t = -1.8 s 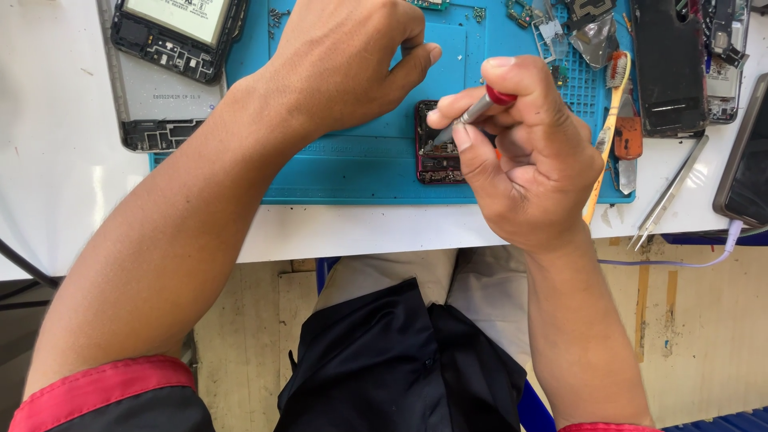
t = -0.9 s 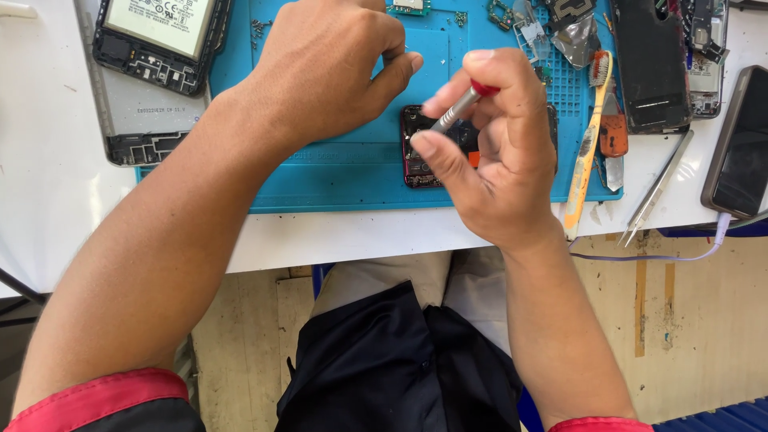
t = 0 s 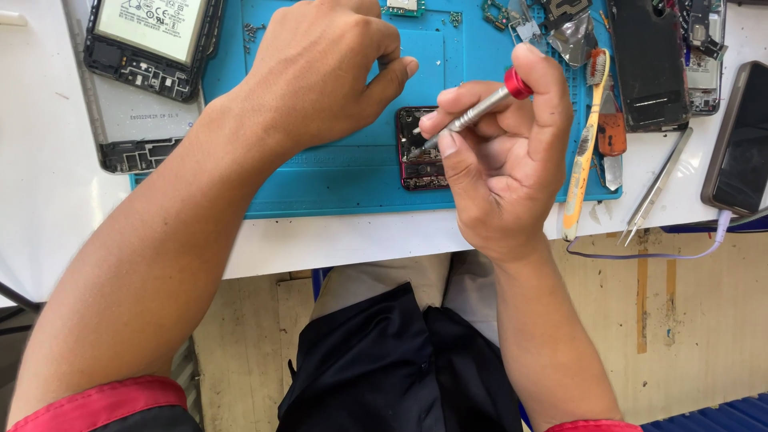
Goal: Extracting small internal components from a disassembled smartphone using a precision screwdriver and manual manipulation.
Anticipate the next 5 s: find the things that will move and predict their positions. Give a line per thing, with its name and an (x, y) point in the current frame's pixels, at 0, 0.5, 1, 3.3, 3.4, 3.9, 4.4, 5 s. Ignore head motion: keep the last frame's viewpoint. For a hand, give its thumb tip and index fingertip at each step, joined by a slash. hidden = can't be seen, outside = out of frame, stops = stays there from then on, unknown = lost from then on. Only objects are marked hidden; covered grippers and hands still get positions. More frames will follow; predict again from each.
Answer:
silver precision screwdriver with red cap: (470, 115) (481, 114) (468, 115) (495, 117) (504, 119) (538, 178) (520, 191) (511, 194)
left hand: (410, 61)/(372, 74) (410, 63)/(374, 73) (411, 64)/(376, 72) (348, 3)/(343, 8) (362, 16)/(360, 17) (427, 195)/(435, 147) (425, 194)/(430, 161) (412, 202)/(413, 163)
right hand: (449, 134)/(521, 56) (467, 121)/(549, 54) (455, 112)/(525, 54) (494, 121)/(572, 67) (508, 122)/(586, 70) (561, 160)/(567, 94) (539, 172)/(537, 100) (524, 172)/(518, 109)

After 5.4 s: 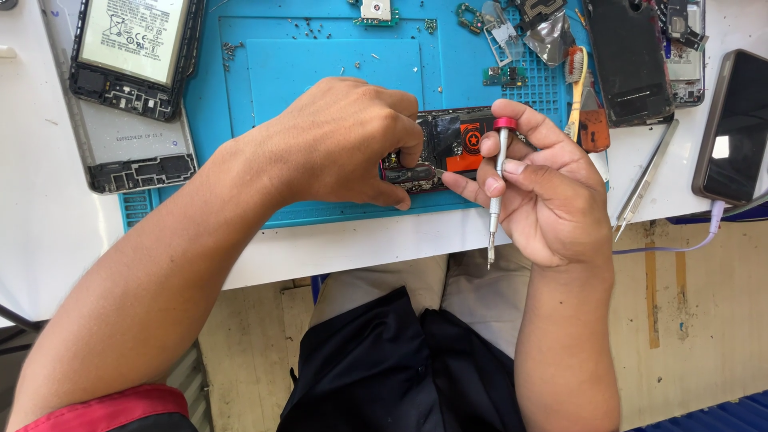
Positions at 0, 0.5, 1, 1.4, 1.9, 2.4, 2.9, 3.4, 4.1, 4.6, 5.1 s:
silver precision screwdriver with red cap: (497, 193) (492, 192) (494, 192) (495, 194) (494, 195) (495, 194) (496, 196) (493, 197) (494, 201) (497, 202) (501, 209)
small black camera lens cover: (410, 175) (410, 174) (411, 177) (411, 176) (414, 184) (405, 211) (405, 213) (401, 217) (437, 143) (418, 98) (226, 103)
left hand: (401, 205)/(397, 168) (401, 206)/(396, 167) (395, 217)/(407, 157) (407, 198)/(399, 168) (395, 195)/(391, 178) (384, 214)/(379, 204) (379, 220)/(373, 207) (376, 227)/(368, 213) (428, 149)/(396, 160) (399, 94)/(377, 122) (201, 88)/(138, 137)
right hand: (505, 167)/(496, 110) (502, 165)/(491, 109) (503, 167)/(496, 110) (505, 171)/(500, 111) (504, 169)/(498, 115) (501, 170)/(496, 115) (505, 170)/(500, 117) (506, 172)/(500, 119) (506, 179)/(505, 123) (510, 184)/(509, 129) (521, 186)/(514, 131)

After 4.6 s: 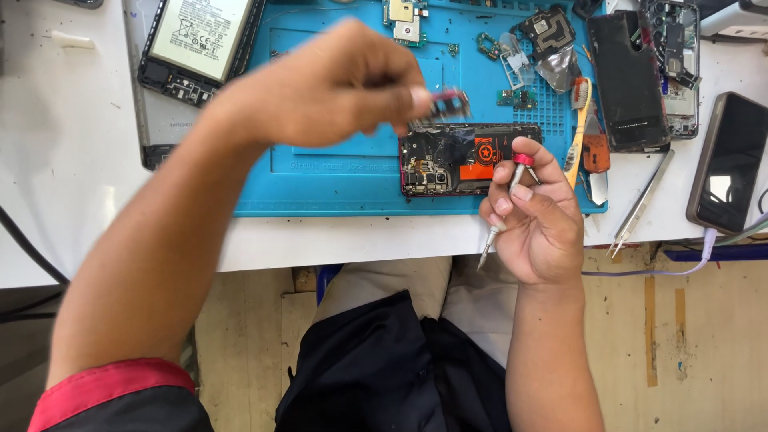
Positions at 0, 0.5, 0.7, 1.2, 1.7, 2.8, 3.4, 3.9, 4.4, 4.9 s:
silver precision screwdriver with red cap: (504, 210) (508, 216) (507, 215) (507, 214) (510, 215) (518, 223) (519, 225) (519, 222) (519, 224) (535, 201)
small black camera lens cover: (444, 106) (275, 100) (282, 111) (283, 107) (276, 106) stops
motherboard cover plate with black film: (428, 146) (428, 146) (428, 146) (428, 146) (428, 146) (451, 146) (448, 163) (439, 149) stops
left hand: (427, 102)/(405, 125) (252, 87)/(197, 122) (258, 104)/(220, 139) (267, 111)/(248, 119) (269, 120)/(251, 110) (422, 124)/(487, 123) (450, 135)/(451, 147) (420, 129)/(420, 146) (416, 132)/(427, 140) (442, 138)/(461, 102)
right hand: (517, 193)/(518, 144) (527, 195)/(523, 147) (527, 193)/(523, 147) (527, 194)/(524, 146) (529, 198)/(526, 148) (533, 195)/(527, 151) (534, 196)/(529, 151) (533, 195)/(529, 151) (532, 195)/(529, 152) (559, 175)/(542, 127)

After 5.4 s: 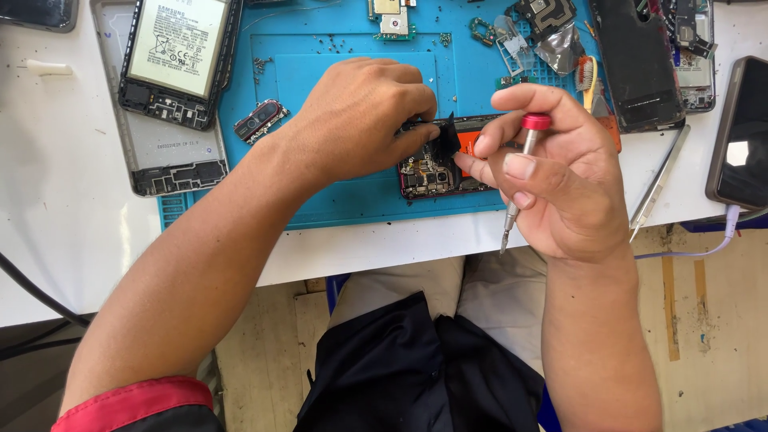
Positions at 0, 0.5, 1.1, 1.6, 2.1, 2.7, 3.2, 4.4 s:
silver precision screwdriver with red cap: (521, 185) (504, 183) (522, 184) (525, 183) (522, 184) (522, 187) (524, 191) (534, 206)
motherboard cover plate with black film: (432, 145) (424, 145) (422, 143) (424, 143) (423, 144) (423, 144) (431, 145) (366, 144)
left hand: (435, 130)/(421, 119) (408, 119)/(426, 123) (393, 112)/(422, 122) (400, 110)/(424, 115) (383, 78)/(407, 80) (397, 111)/(423, 100) (436, 219)/(445, 119) (397, 139)/(373, 140)
right hand: (511, 162)/(500, 106) (480, 157)/(476, 106) (520, 140)/(512, 105) (531, 131)/(521, 105) (530, 131)/(518, 106) (536, 134)/(523, 109) (538, 142)/(526, 114) (550, 156)/(544, 137)

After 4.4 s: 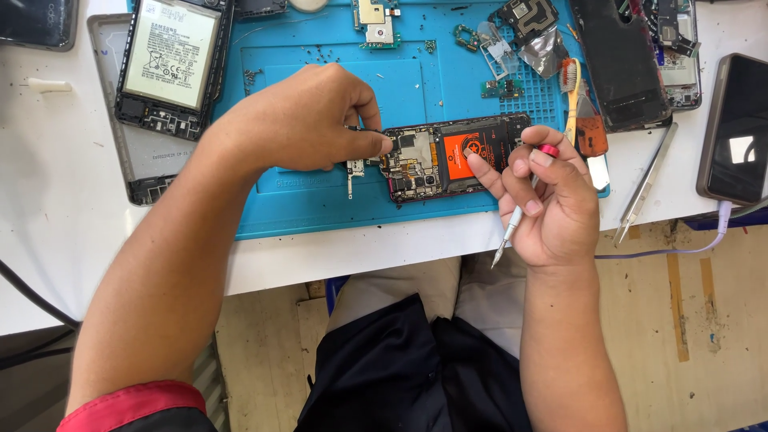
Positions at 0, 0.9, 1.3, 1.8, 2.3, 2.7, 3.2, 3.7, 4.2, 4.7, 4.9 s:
silver precision screwdriver with red cap: (522, 206) (519, 211) (518, 211) (517, 213) (517, 214) (518, 216) (518, 214) (524, 212) (580, 212) (561, 145) (560, 128)
motherboard cover plate with black film: (356, 150) (353, 160) (351, 160) (343, 160) (337, 152) (216, 138) (227, 134) (238, 130) (249, 127) stops
left hand: (386, 145)/(363, 146) (384, 144)/(368, 159) (379, 142)/(371, 156) (373, 148)/(369, 157) (359, 144)/(372, 148) (238, 130)/(220, 128) (239, 114)/(248, 122) (388, 111)/(342, 88) (417, 231)/(429, 121) stops
right hand: (535, 157)/(529, 139) (518, 163)/(514, 138) (519, 161)/(514, 138) (522, 167)/(514, 140) (522, 167)/(515, 141) (523, 167)/(515, 142) (524, 167)/(516, 142) (535, 164)/(523, 140) (569, 186)/(569, 132) (560, 128)/(573, 83) (548, 131)/(572, 78)

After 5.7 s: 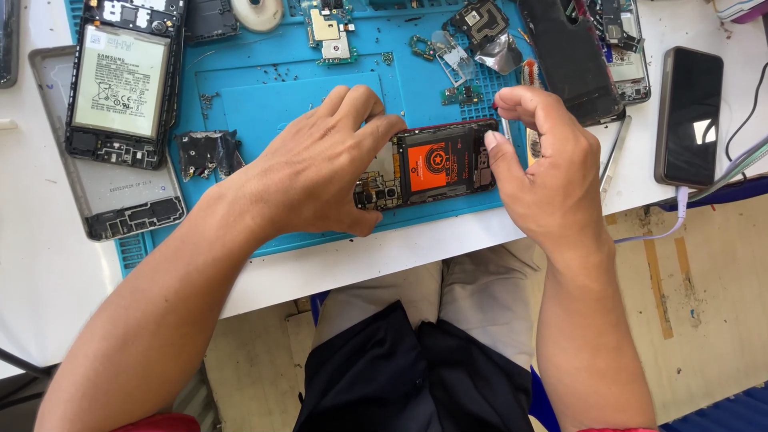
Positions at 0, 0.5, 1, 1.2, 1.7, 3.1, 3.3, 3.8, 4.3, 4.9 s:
opened smartphone with orange battery: (426, 166) (429, 166) (429, 170) (433, 173) (435, 119) (420, 193) (417, 190) (411, 197) stops
left hand: (374, 225)/(399, 119) (374, 200)/(406, 127) (370, 222)/(396, 120) (376, 225)/(400, 129) (410, 201)/(429, 173) (426, 221)/(449, 228) (425, 218)/(445, 228) (418, 223)/(441, 230) (416, 234)/(432, 252) (421, 233)/(437, 248)
right hand: (495, 134)/(504, 95) (453, 166)/(466, 117) (443, 178)/(463, 141) (445, 179)/(468, 153) (465, 173)/(468, 147) (498, 208)/(496, 170) (484, 211)/(471, 175) (484, 201)/(500, 157) (487, 205)/(516, 160) (475, 235)/(500, 184)

